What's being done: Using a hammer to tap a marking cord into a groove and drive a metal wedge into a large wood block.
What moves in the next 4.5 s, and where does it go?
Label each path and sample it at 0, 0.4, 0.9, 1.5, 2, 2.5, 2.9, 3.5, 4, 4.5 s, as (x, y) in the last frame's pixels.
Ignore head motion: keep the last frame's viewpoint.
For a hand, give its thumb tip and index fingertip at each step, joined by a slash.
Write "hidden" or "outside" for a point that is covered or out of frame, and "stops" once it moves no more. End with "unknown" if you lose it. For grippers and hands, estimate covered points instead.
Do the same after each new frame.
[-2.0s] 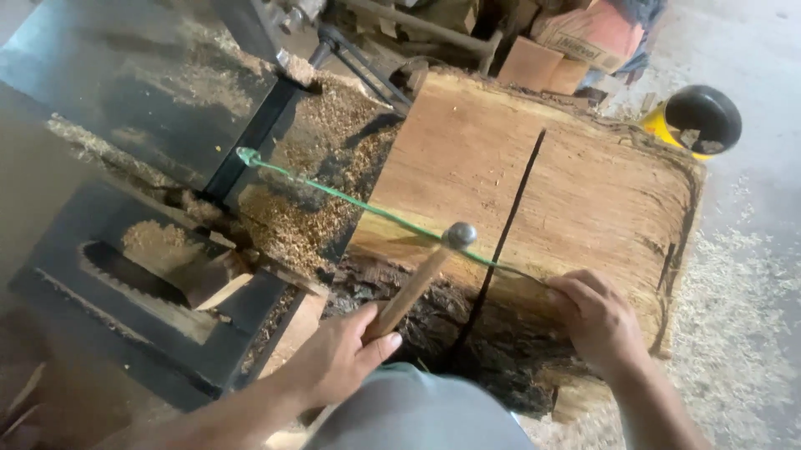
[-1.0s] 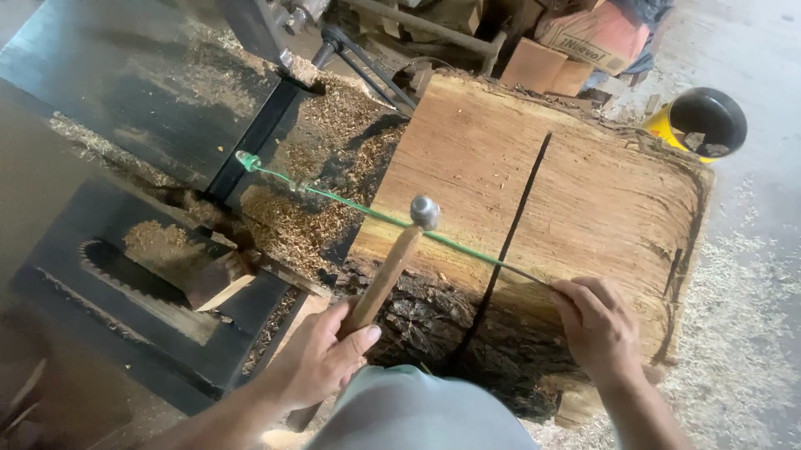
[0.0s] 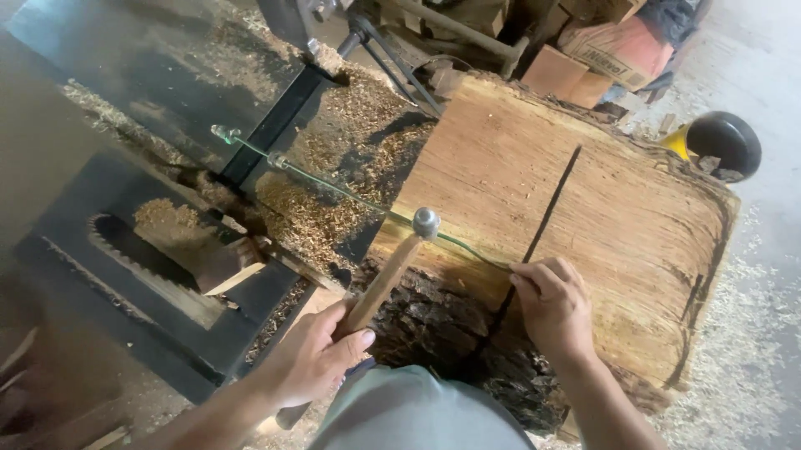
ball-peen hammer with wooden handle: (378, 291) (362, 286) (373, 287) (369, 295) (334, 280) (346, 286) (355, 299) (347, 291) (355, 300) (355, 298)
green cord with metal fittings: (373, 207) (359, 201) (357, 199) (362, 198) (341, 189) (348, 187) (348, 193) (353, 191) stops
left hand: (370, 340)/(372, 336) (350, 338)/(356, 327) (358, 334)/(367, 320) (359, 341)/(356, 335) (323, 328)/(339, 309) (335, 339)/(341, 333) (346, 346)/(347, 341) (338, 344)/(347, 328) (347, 346)/(344, 346) (343, 340)/(355, 315)
right hand: (515, 279)/(515, 268) (500, 273)/(498, 266) (501, 284)/(500, 268) (492, 279)/(492, 272) (470, 270)/(473, 260) (476, 274)/(479, 268) (479, 289)/(481, 273) (472, 290)/(476, 284) (474, 297)/(477, 279) (500, 302)/(499, 288)

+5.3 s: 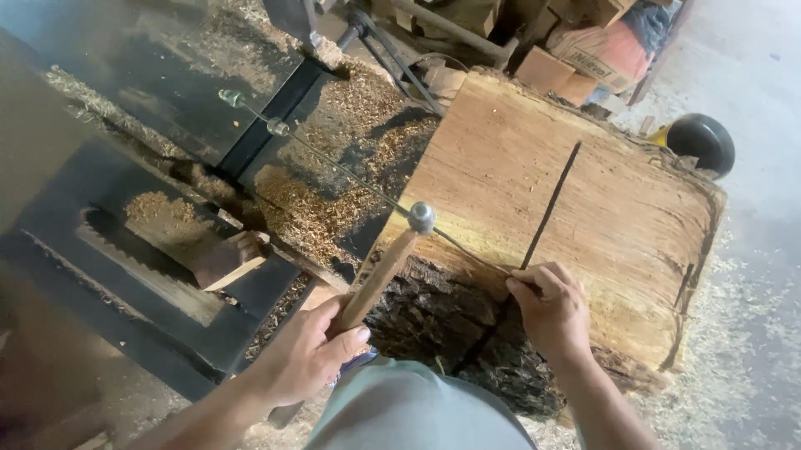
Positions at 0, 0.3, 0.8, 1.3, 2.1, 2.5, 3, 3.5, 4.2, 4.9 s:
ball-peen hammer with wooden handle: (373, 288) (405, 291) (409, 287) (411, 289) (403, 285) (399, 288) (396, 279) (411, 289) (412, 289) (399, 280)
left hand: (363, 336)/(370, 329) (398, 334)/(389, 337) (403, 333)/(394, 335) (406, 335)/(404, 339) (398, 331)/(386, 330) (394, 331)/(388, 332) (389, 329)/(384, 320) (405, 332)/(389, 341) (404, 333)/(397, 334) (393, 331)/(390, 323)
right hand: (514, 284)/(513, 279) (516, 284)/(514, 277) (516, 285)/(516, 278) (518, 284)/(518, 277) (516, 288)/(520, 276) (529, 296)/(531, 278) (526, 288)/(532, 275) (528, 289)/(533, 275) stops

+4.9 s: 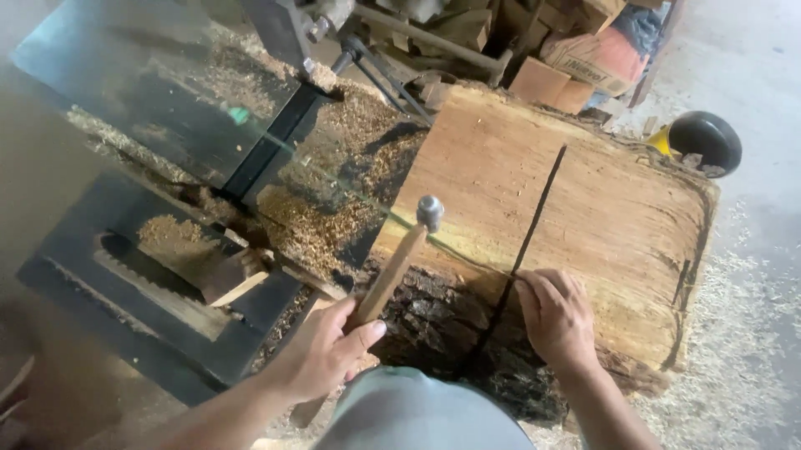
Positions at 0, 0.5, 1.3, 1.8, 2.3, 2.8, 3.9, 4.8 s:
ball-peen hammer with wooden handle: (384, 285) (378, 297) (409, 302) (420, 295) (424, 308) (414, 287) (427, 309) (414, 299)
left hand: (379, 334)/(379, 327) (374, 340)/(377, 327) (399, 345)/(402, 344) (414, 338)/(408, 340) (416, 350)/(408, 350) (408, 331)/(409, 316) (418, 348)/(409, 351) (408, 339)/(398, 342)
right hand: (520, 285)/(523, 273) (508, 295)/(514, 278) (500, 283)/(505, 277) (500, 282)/(505, 274) (500, 283)/(505, 277) (499, 282)/(506, 271) (499, 284)/(506, 283) (501, 283)/(508, 276)

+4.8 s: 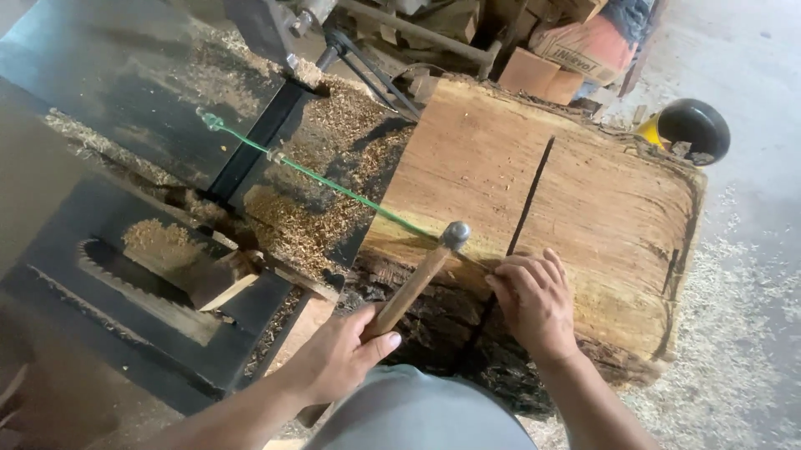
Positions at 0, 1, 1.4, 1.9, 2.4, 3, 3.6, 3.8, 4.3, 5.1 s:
ball-peen hammer with wooden handle: (403, 299) (411, 292) (408, 290) (409, 291) (412, 291) (410, 290) (433, 297) stops
left hand: (397, 340)/(388, 342) (404, 331)/(394, 335) (400, 328)/(393, 330) (399, 332)/(395, 332) (401, 332)/(402, 326) (399, 331)/(400, 318) (421, 339)/(416, 329) (426, 334)/(426, 319) (427, 340)/(414, 341) (424, 337)/(425, 326)
right hand: (490, 279)/(498, 273) (498, 268)/(506, 250) (499, 263)/(504, 250) (497, 268)/(501, 257) (502, 268)/(505, 255) stops

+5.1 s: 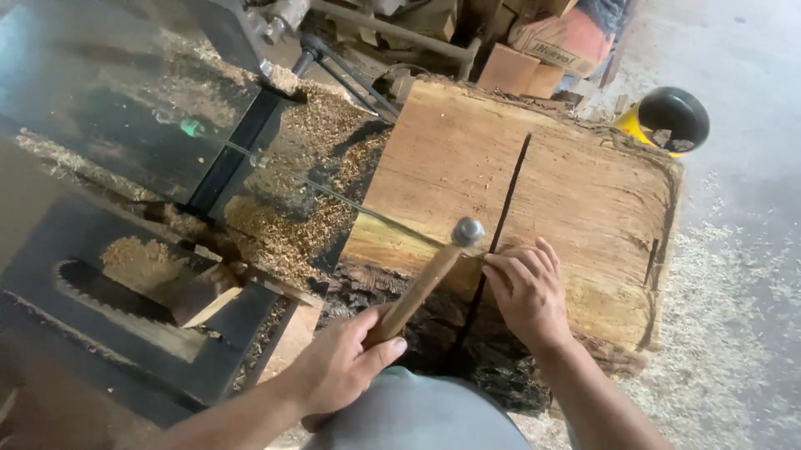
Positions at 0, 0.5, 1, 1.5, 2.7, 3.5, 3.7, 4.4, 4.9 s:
ball-peen hammer with wooden handle: (412, 300) (375, 306) (396, 301) (400, 303) (415, 307) (399, 298) (400, 302) (413, 301) (413, 300)
green cord with metal fittings: (333, 194) (344, 193) (338, 194) (339, 195) (341, 197) (353, 197) (351, 195) stops
left hand: (403, 344)/(407, 332) (367, 353)/(374, 333) (386, 348)/(386, 344) (391, 346)/(389, 340) (406, 352)/(402, 344) (393, 342)/(390, 339) (395, 344)/(390, 340) (404, 345)/(399, 342) (405, 345)/(402, 344)

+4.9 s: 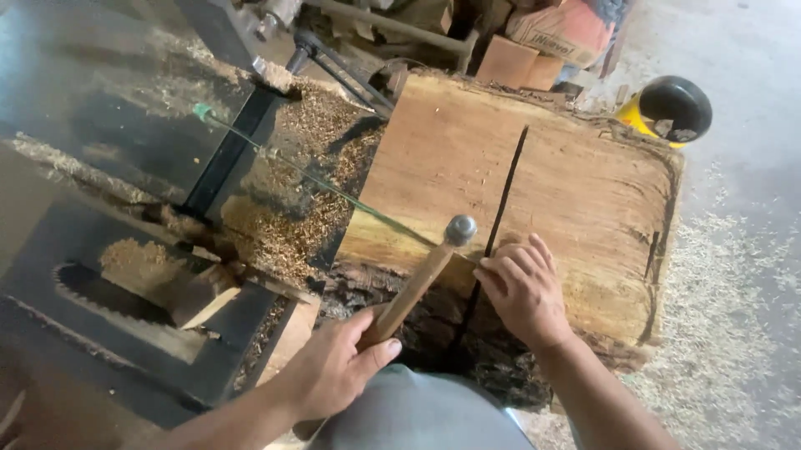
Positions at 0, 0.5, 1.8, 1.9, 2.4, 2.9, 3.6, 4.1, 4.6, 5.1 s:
ball-peen hammer with wooden handle: (407, 299) (409, 302) (401, 306) (390, 307) (361, 332) (356, 308) (393, 296) (361, 336) (358, 330) (366, 328)
green cord with metal fittings: (338, 193) (333, 191) (338, 196) (345, 198) (349, 197) (350, 194) (346, 193) (347, 198) (470, 230) (436, 224)
left hand: (399, 345)/(397, 343) (400, 349)/(398, 329) (394, 350)/(391, 343) (385, 353)/(384, 354) (335, 379)/(338, 333) (343, 353)/(348, 353) (385, 340)/(388, 332) (339, 384)/(340, 339) (338, 377)/(347, 340) (349, 377)/(360, 343)
right hand: (477, 274)/(485, 265) (475, 275)/(484, 268) (477, 276)/(486, 269) (478, 275)/(486, 266) (477, 275)/(483, 258) (477, 272)/(482, 249) (479, 273)/(482, 248) (492, 278)/(493, 266) (639, 319)/(635, 303) (557, 280)/(556, 264)

